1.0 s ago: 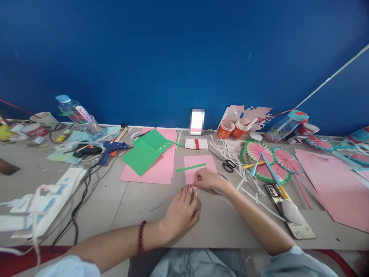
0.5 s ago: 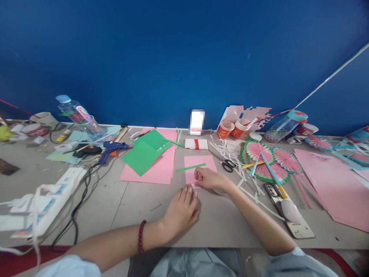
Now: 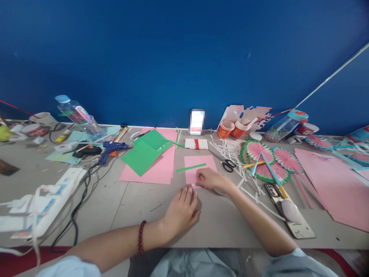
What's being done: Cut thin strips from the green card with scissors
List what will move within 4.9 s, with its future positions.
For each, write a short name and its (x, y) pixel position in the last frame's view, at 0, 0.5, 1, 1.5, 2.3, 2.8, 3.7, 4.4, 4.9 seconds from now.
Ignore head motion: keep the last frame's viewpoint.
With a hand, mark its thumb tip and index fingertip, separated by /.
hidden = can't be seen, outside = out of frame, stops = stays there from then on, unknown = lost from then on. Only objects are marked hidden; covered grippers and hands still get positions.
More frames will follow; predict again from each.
right hand: (198, 184)/(199, 183) (199, 185)/(200, 183) (198, 184)/(200, 182) (197, 184)/(200, 182) (203, 185)/(201, 182) (204, 185)/(202, 183) (204, 183)/(202, 183) (206, 182)/(201, 181) (209, 179)/(211, 180)

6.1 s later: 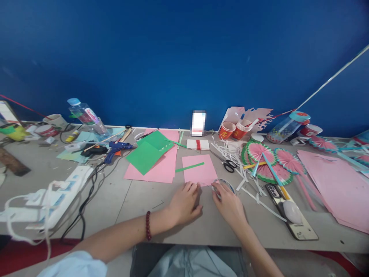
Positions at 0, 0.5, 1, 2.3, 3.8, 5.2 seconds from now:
roll of white double-sided tape: (223, 189) (224, 186) (227, 176) stops
left hand: (202, 207)/(203, 188) (201, 199)/(202, 192) (201, 200)/(201, 187) (202, 200)/(203, 186) stops
right hand: (216, 191)/(211, 186) (213, 181)/(213, 183) (214, 178)/(212, 179) (216, 179)/(212, 180) (215, 181)/(214, 182) (214, 183)/(214, 179)

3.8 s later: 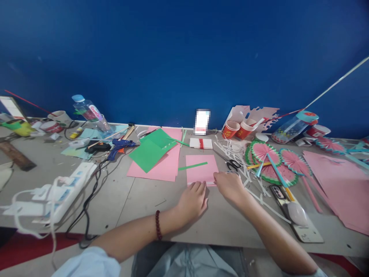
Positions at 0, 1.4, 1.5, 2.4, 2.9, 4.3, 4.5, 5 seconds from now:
left hand: (206, 199)/(208, 184) (207, 201)/(210, 185) (207, 201)/(210, 185) (212, 199)/(213, 189) (213, 200)/(216, 187) (213, 201)/(217, 189) (215, 202)/(218, 187) (217, 203)/(218, 188)

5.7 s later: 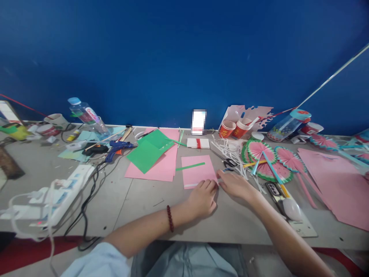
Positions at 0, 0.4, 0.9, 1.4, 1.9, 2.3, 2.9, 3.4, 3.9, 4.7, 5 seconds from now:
left hand: (216, 201)/(216, 189) (216, 202)/(218, 189) (216, 201)/(217, 188) (216, 202)/(219, 187) (217, 202)/(218, 186) (214, 202)/(218, 186) (216, 202)/(217, 188) (216, 202)/(216, 188) (214, 199)/(220, 185) (210, 188)/(210, 187) (208, 186)/(207, 188)
right hand: (222, 182)/(219, 178) (222, 182)/(219, 178) (222, 181)/(219, 179) (221, 182)/(219, 181) (221, 182)/(221, 183) (221, 181)/(221, 182) (221, 182)/(220, 182) (226, 180)/(224, 181) (227, 177)/(225, 172) (223, 173)/(222, 168) (219, 176)/(220, 179)

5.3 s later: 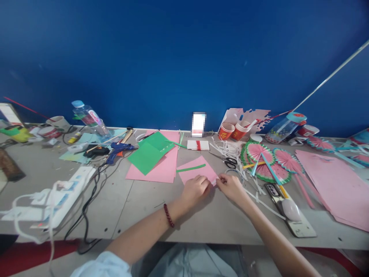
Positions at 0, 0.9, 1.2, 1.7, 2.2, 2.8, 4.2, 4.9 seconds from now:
small pink paper square: (197, 172) (210, 146) (208, 151) (199, 161) (197, 161) (197, 161) (202, 163) (200, 161)
left hand: (209, 185)/(209, 186) (208, 175)/(209, 174) (203, 170)/(205, 178) (203, 175)/(204, 182) (201, 178)/(203, 181) (203, 177)/(203, 184) (191, 169)/(192, 173) (193, 162)/(196, 163)
right hand: (218, 179)/(220, 186) (235, 158)/(232, 160) (229, 160)/(226, 161) (205, 177)/(198, 176) (204, 178)/(198, 176) (205, 176)/(200, 178) (225, 162)/(222, 159) (209, 172)/(205, 174)

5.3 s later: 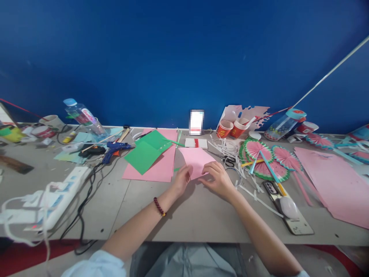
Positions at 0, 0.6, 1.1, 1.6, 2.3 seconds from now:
small pink paper square: (197, 162) (199, 163) (198, 163) (201, 156) (211, 177)
left hand: (193, 166)/(190, 170) (196, 168)/(195, 170) (191, 163)/(195, 165) (198, 170)/(204, 164) (183, 171)/(190, 173)
right hand: (200, 178)/(201, 174) (197, 181)/(201, 178) (198, 180)/(204, 177) (211, 163)/(213, 167) (226, 176)/(226, 179)

